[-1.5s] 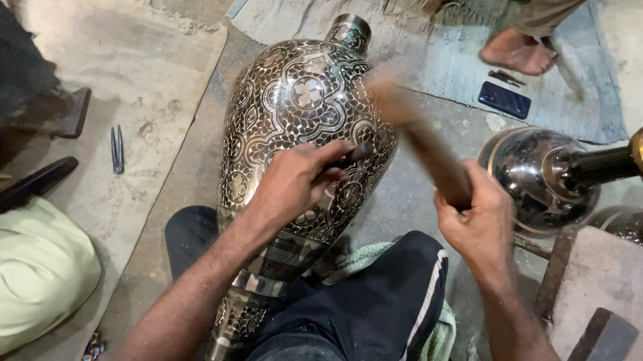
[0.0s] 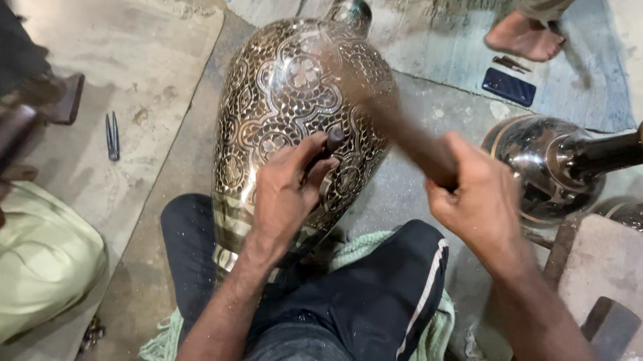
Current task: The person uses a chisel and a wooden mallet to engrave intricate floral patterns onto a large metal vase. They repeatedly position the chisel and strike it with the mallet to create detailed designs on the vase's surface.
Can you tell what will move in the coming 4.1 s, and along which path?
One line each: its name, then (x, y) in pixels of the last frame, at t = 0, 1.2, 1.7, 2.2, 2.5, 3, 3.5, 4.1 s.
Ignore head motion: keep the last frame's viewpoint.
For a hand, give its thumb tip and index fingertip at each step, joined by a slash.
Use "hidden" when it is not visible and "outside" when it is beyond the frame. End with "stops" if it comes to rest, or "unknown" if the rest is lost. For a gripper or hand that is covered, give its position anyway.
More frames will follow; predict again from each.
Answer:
wooden mallet stick: (392, 120) (450, 117) (469, 125) (384, 130) (412, 126) (329, 147) (331, 162) (324, 170)
metal chisel: (330, 143) (312, 146) (323, 145) (323, 147) (322, 149) (305, 179) (297, 191) (295, 201)
left hand: (329, 164)/(328, 139) (316, 162)/(307, 130) (321, 164)/(317, 136) (324, 161)/(313, 138) (326, 161)/(317, 139) (320, 170)/(312, 167) (305, 178)/(308, 173) (302, 189)/(304, 183)
right hand: (430, 174)/(440, 152) (448, 186)/(463, 150) (456, 186)/(455, 163) (444, 167)/(446, 151) (441, 165)/(443, 145) (421, 170)/(427, 148) (411, 182)/(418, 169) (409, 182)/(418, 173)

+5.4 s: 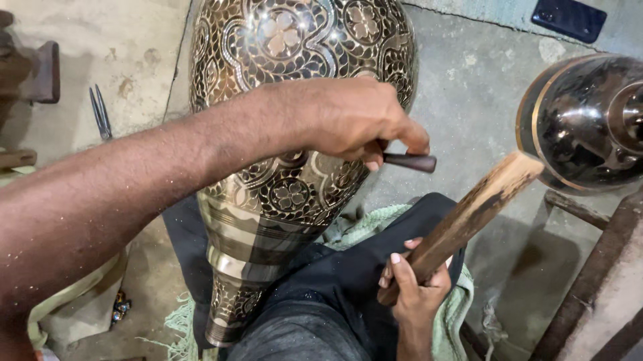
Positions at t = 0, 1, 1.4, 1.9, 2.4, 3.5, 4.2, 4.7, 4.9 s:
wooden mallet stick: (464, 223) (422, 218) (449, 215) (426, 208) (493, 235) (483, 211) (450, 182) (511, 158) (516, 144)
metal chisel: (404, 160) (394, 172) (392, 174) (391, 171) (392, 169) (393, 157) (390, 150) (383, 136) (379, 132)
left hand: (382, 167)/(420, 153) (370, 171)/(415, 166) (367, 167)/(401, 168) (366, 169)/(403, 166) (366, 172)/(400, 163) (366, 156)/(407, 146) (359, 153)/(401, 135) (365, 148)/(389, 123) (357, 146)/(380, 120)
right hand: (396, 257)/(409, 244) (382, 240)/(394, 238) (391, 235)/(403, 235) (392, 232)/(406, 234) (398, 235)/(410, 236) (414, 228)/(430, 229) (427, 210)/(440, 211) (440, 197)/(456, 194) (448, 186)/(464, 182)

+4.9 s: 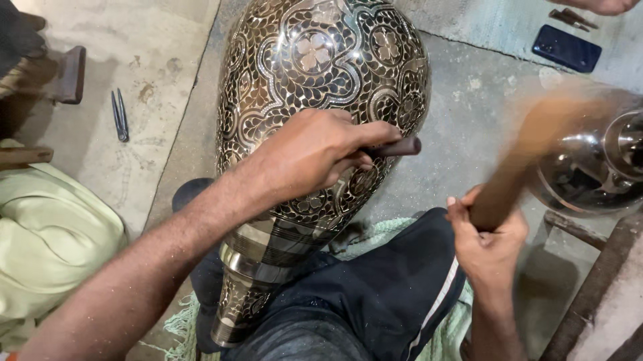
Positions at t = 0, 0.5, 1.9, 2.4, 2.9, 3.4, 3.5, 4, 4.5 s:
wooden mallet stick: (514, 165) (441, 147) (455, 106) (391, 120) (380, 105) (339, 138) (320, 112) (337, 151) (288, 189)
metal chisel: (392, 148) (375, 140) (347, 132) (334, 140) (325, 140) (314, 175) (313, 164) (303, 182) hidden
left hand: (370, 160)/(393, 137) (360, 152)/(381, 127) (339, 154)/(344, 121) (336, 149)/(338, 126) (328, 153)/(328, 131) (326, 155)/(325, 150) (327, 160)/(322, 157) (312, 170)/(314, 167) (326, 169)/(321, 160)
right hand: (451, 201)/(466, 197) (465, 192)/(479, 183) (469, 172)/(481, 150) (473, 161)/(484, 136) (464, 163)/(467, 136) (451, 149)/(451, 134) (452, 148)/(452, 131) (464, 146)/(451, 137) (452, 155)/(445, 145)

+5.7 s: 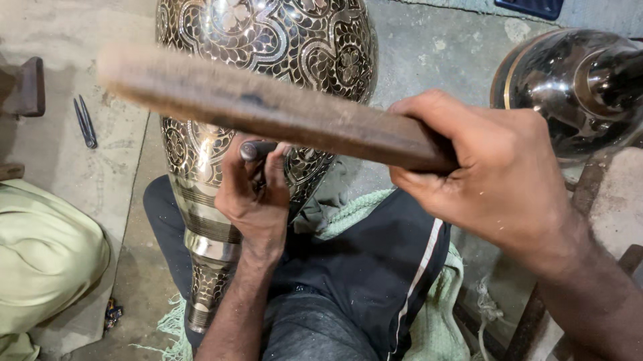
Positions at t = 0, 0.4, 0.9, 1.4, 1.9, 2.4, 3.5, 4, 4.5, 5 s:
wooden mallet stick: (281, 112) (223, 168) (273, 157) (237, 164) (364, 78) (458, 224) (269, 69) (155, 77) (156, 80) (185, 52)
metal chisel: (257, 151) (260, 165) (264, 183) (279, 154) (293, 126) (173, 58) (226, 132) (225, 143) (232, 139) (227, 121)
left hand: (277, 149)/(252, 135) (278, 155)/(265, 145) (272, 158)/(275, 138) (282, 157)/(276, 152) (288, 146)/(300, 117) (193, 90)/(157, 37) (239, 104)/(205, 82) (246, 111)/(229, 100) (250, 113)/(223, 97) (246, 100)/(225, 74)
right hand: (388, 160)/(395, 123) (390, 142)/(392, 131) (386, 140)/(382, 138) (385, 146)/(384, 130) (413, 150)/(422, 125) (407, 233)/(419, 231) (391, 79)/(387, 37) (365, 77)/(367, 49) (302, 43)/(308, 35) (356, 56)/(349, 36)

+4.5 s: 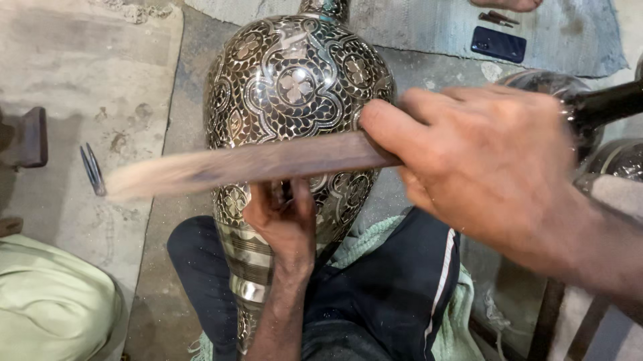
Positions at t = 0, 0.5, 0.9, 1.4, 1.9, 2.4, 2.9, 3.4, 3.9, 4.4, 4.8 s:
wooden mallet stick: (256, 163) (272, 135) (286, 121) (276, 135) (327, 128) (316, 108) (368, 130) (406, 104) (417, 138) (417, 146) (418, 163)
metal chisel: (280, 193) (282, 179) (286, 155) (292, 171) (301, 159) (312, 150) (324, 150) (342, 146) (352, 147) (357, 153) (364, 159)
left hand: (294, 168)/(272, 156) (297, 159)/(281, 140) (298, 158)/(285, 137) (306, 159)/(298, 145) (314, 159)/(308, 139) (317, 164)/(322, 145) (317, 168)/(329, 136) (323, 170)/(338, 134) (340, 169)/(351, 140) (350, 172)/(360, 144) (350, 177)/(366, 149)
right hand: (380, 131)/(385, 125) (416, 134)/(415, 124) (431, 134)/(430, 123) (419, 135)/(420, 120) (433, 141)/(436, 126) (431, 153)/(436, 131) (448, 161)/(452, 145) (445, 166)/(456, 153) (447, 184)/(458, 173) (438, 195)/(452, 183) (438, 207)/(454, 200)

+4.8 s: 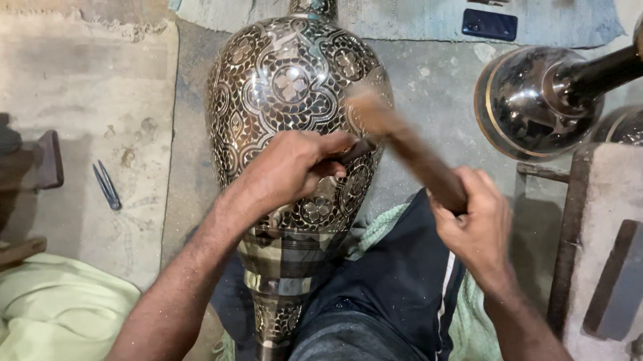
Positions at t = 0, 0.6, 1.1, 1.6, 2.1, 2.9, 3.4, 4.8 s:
wooden mallet stick: (410, 150) (415, 171) (502, 192) (407, 208) (443, 225) (438, 245) (475, 290) (458, 231)
metal chisel: (356, 150) (362, 165) (363, 175) (360, 190) (361, 201) (360, 216) (359, 219) (245, 124)
left hand: (344, 168)/(357, 141) (349, 180)/(362, 166) (347, 192)/(367, 172) (344, 199)/(366, 185) (338, 206)/(359, 195) (337, 213)/(350, 210) (334, 215)/(357, 214) (263, 133)/(243, 96)
right hand: (433, 192)/(447, 184) (420, 224)/(432, 206) (414, 238)/(426, 236) (399, 249)/(410, 245) (397, 238)/(409, 241) (398, 240)/(409, 241) (398, 244)/(401, 247) (421, 253)/(429, 251)

